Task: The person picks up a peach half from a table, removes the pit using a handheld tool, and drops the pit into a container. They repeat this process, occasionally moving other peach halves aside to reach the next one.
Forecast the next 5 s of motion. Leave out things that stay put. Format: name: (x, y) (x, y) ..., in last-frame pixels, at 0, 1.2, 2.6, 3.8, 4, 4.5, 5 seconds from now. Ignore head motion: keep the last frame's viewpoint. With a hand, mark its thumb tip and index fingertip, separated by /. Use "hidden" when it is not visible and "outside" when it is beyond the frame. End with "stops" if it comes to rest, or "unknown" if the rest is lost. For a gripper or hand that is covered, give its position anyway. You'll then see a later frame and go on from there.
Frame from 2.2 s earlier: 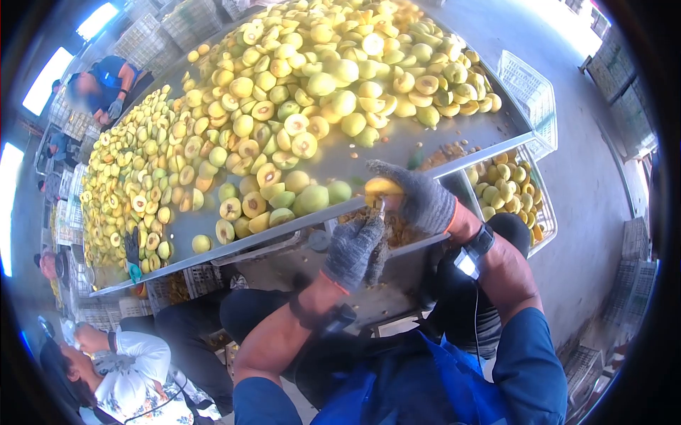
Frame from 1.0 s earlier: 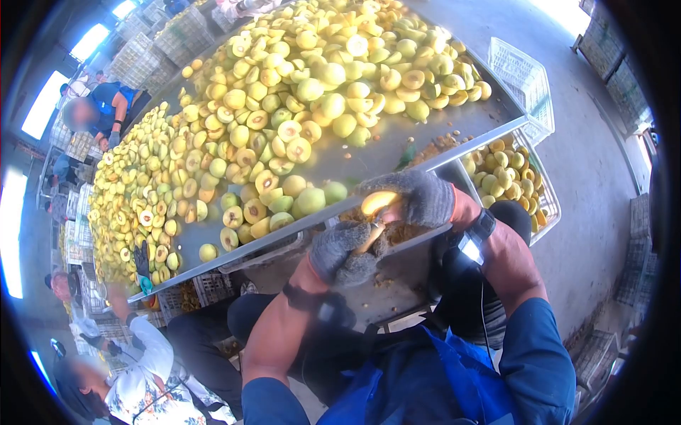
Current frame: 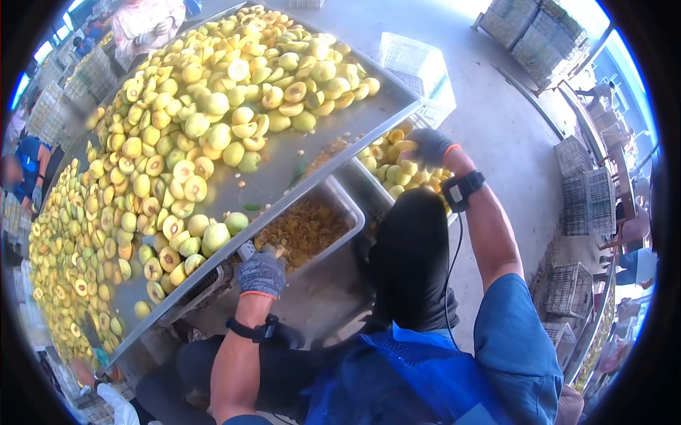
handheld pitting tool: (279, 253) hidden hidden hidden hidden hidden (229, 268)
yellow peach half: hidden hidden hidden hidden hidden (205, 231) (225, 213)
left hand: (279, 260)/(269, 259) (307, 263)/(306, 261) (299, 304)/(296, 295) (307, 298)/(307, 294) (296, 301)/(296, 299) (285, 309)/(285, 308) (237, 283)/(237, 273)
right hand: (402, 156)/(403, 146) (416, 163)/(414, 143) (153, 292)/(133, 252) outside (173, 375)/(158, 377) (207, 241)/(197, 220) (220, 197)/(214, 199)

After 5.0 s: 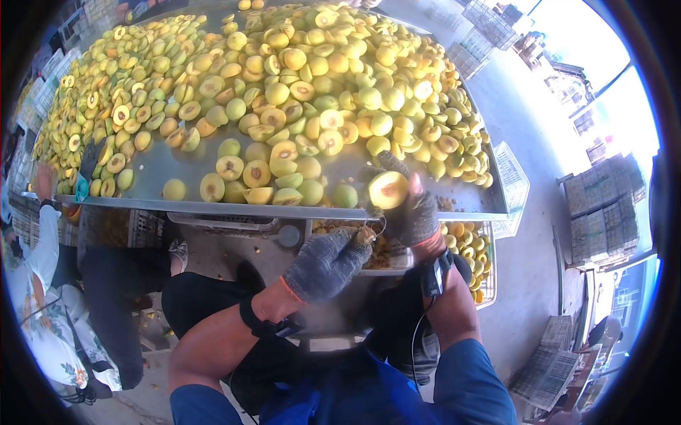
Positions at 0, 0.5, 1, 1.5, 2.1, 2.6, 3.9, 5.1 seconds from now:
handheld pitting tool: (366, 235) (368, 220) (375, 221) (372, 219) (378, 223) (385, 230) (383, 259) hidden
yellow peach half: (387, 190) (378, 201) (383, 202) (382, 200) (386, 204) (392, 202) (418, 223) (446, 235)
left hand: (366, 251)/(366, 243) (372, 229)/(374, 234) (378, 230)/(381, 240) (387, 246)/(385, 230) (381, 226)/(388, 235) (381, 228)/(390, 229) (370, 264)/(369, 265) (378, 256)/(359, 253)
right hand: (408, 179)/(377, 171) (381, 199)/(368, 196) (389, 202)/(378, 190) (402, 200)/(381, 186) (406, 198)/(385, 188) (401, 204)/(386, 182) (416, 233)/(412, 209) (440, 241)/(442, 226)

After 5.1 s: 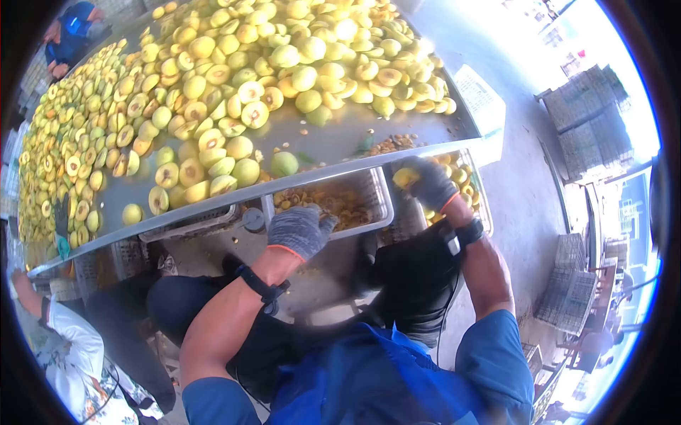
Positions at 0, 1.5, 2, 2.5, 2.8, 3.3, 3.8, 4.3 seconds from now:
handheld pitting tool: hidden (286, 182) (310, 187) (316, 182) (317, 184) (323, 189) stops
yellow peach half: hidden (311, 170) (325, 160) (326, 165) (326, 168) (334, 173) (341, 176) (344, 175)
left hand: (331, 219)/(313, 220) (305, 186)/(299, 183) (316, 195)/(310, 184) (318, 197)/(320, 183) (320, 201)/(319, 186) (326, 205)/(326, 196) (329, 198)/(330, 202) (332, 200)/(333, 195)
right hand: (400, 186)/(398, 168) (319, 188)/(310, 144) (333, 179)/(325, 138) (330, 182)/(324, 139) (328, 180)/(324, 140) (342, 184)/(327, 147) (347, 185)/(330, 151) (348, 185)/(332, 151)

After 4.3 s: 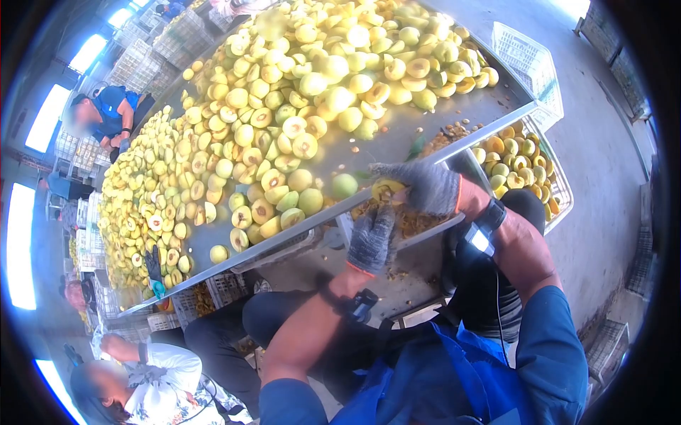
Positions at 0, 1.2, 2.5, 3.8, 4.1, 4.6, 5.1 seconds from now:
handheld pitting tool: (382, 206) (375, 227) hidden (388, 224) (386, 230) (376, 251) (384, 248)
yellow peach half: (388, 191) (377, 192) (383, 187) (383, 203) (388, 203) (387, 215) (390, 220)
left hand: (389, 214)/(391, 208) (367, 216)/(384, 226) (393, 222)/(401, 217) (386, 217)/(396, 211) (387, 222)/(396, 220) (370, 239)/(389, 229) (364, 240)/(389, 225)
right hand: (395, 200)/(372, 170) (384, 193)/(371, 170) (387, 178)/(379, 170) (383, 213)/(373, 188) (388, 217)/(381, 186) (389, 230)/(379, 208) (393, 242)/(382, 201)

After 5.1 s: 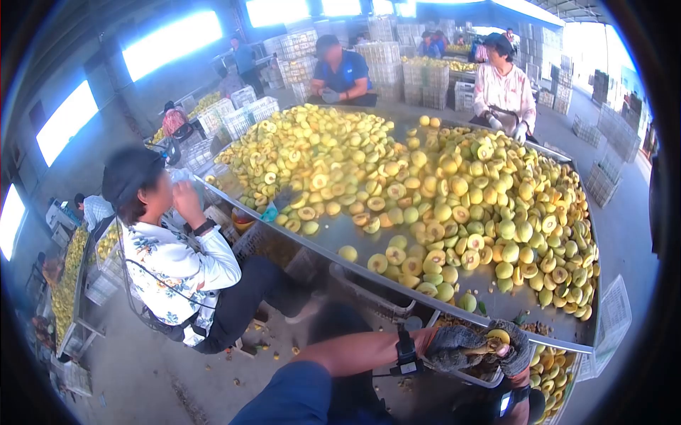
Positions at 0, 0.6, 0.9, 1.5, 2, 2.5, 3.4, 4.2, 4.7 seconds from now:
handheld pitting tool: (481, 350) (470, 345) (466, 344) hidden hidden hidden (493, 325) stops
yellow peach half: (498, 338) (565, 351) hidden hidden hidden hidden hidden hidden hidden
yellow peach half: hidden hidden hidden hidden (483, 273) (498, 315) (501, 314) (500, 325) (506, 323)
left hand: (481, 337)/(492, 341) (464, 338)/(458, 335) (466, 353)/(458, 344) (450, 352)/(450, 351) (455, 340)/(455, 335) (480, 332)/(482, 326) (492, 331)/(488, 334) (492, 338)/(488, 344) (488, 337)/(492, 335)
right hand: (494, 348)/(500, 327) (561, 353)/(568, 341) (562, 368)/(575, 359) (470, 260)/(468, 241) (480, 278)/(488, 263) (494, 315)/(502, 303) (516, 308)/(502, 306) (511, 309)/(498, 315) (505, 329)/(513, 306)

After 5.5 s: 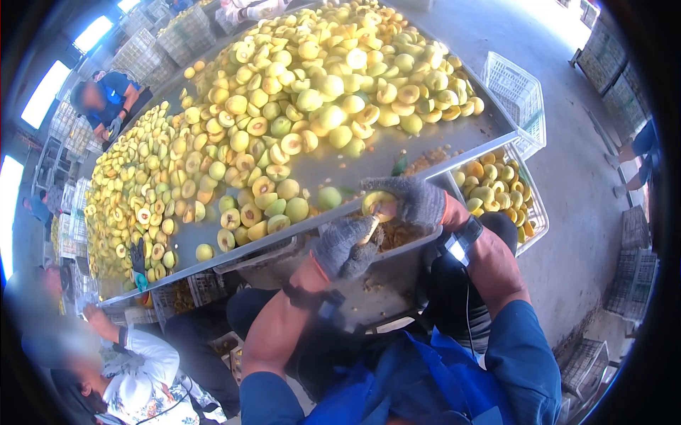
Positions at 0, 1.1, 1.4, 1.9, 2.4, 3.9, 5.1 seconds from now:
handheld pitting tool: (369, 231) (367, 232) (366, 232) (362, 234) (360, 232) (351, 233) (373, 208)
yellow peach half: (379, 205) (368, 203) (370, 202) (363, 207) (363, 203) hidden hidden
yellow peach half: hidden hidden hidden hidden hidden (349, 175) (377, 192)
left hand: (370, 228)/(376, 229) (362, 230)/(380, 222) (356, 225)/(375, 229) (353, 224)/(372, 232) (351, 219)/(368, 236) (354, 239)/(357, 243) (377, 214)/(383, 221)
right hand: (380, 211)/(365, 185) (371, 210)/(359, 184) (372, 213)/(363, 187) (367, 217)/(354, 193) (369, 209)/(357, 188) (356, 187)/(346, 163) (377, 197)/(382, 180)

